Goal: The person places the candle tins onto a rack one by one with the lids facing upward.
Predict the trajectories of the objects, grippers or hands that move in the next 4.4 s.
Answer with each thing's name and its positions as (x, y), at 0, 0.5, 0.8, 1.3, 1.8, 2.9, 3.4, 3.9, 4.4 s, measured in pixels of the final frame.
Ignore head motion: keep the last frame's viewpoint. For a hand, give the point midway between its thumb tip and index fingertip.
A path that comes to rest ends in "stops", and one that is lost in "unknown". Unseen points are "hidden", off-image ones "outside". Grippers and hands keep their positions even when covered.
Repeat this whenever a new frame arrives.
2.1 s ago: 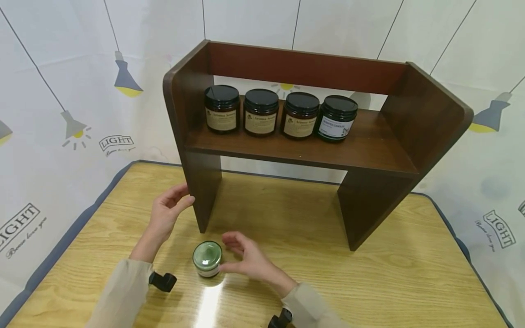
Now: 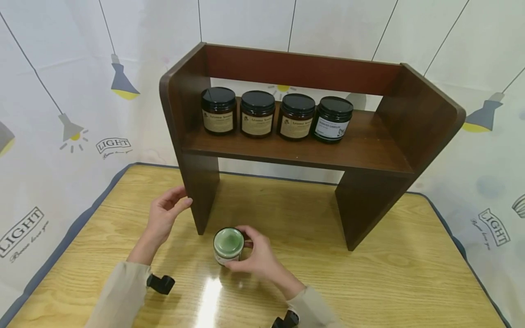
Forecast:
green candle jar with white label: (229, 246) (242, 238) (251, 235) (269, 227) (288, 223) (343, 204) (375, 185) (403, 156) (411, 121)
right hand: (231, 243) (244, 236) (252, 232) (269, 225) (287, 220) (338, 203) (367, 185) (392, 156) (402, 125)

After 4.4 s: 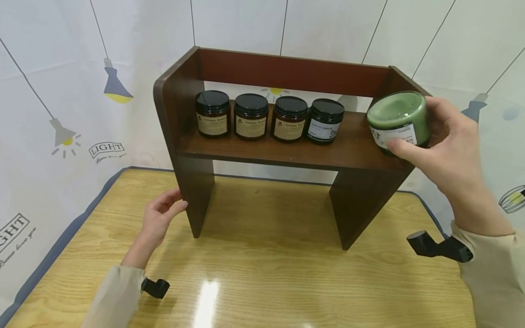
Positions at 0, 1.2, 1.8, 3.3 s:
green candle jar with white label: (399, 122) (388, 106) (371, 122) (359, 126)
right hand: (391, 126) (386, 104) (364, 117) (348, 120)

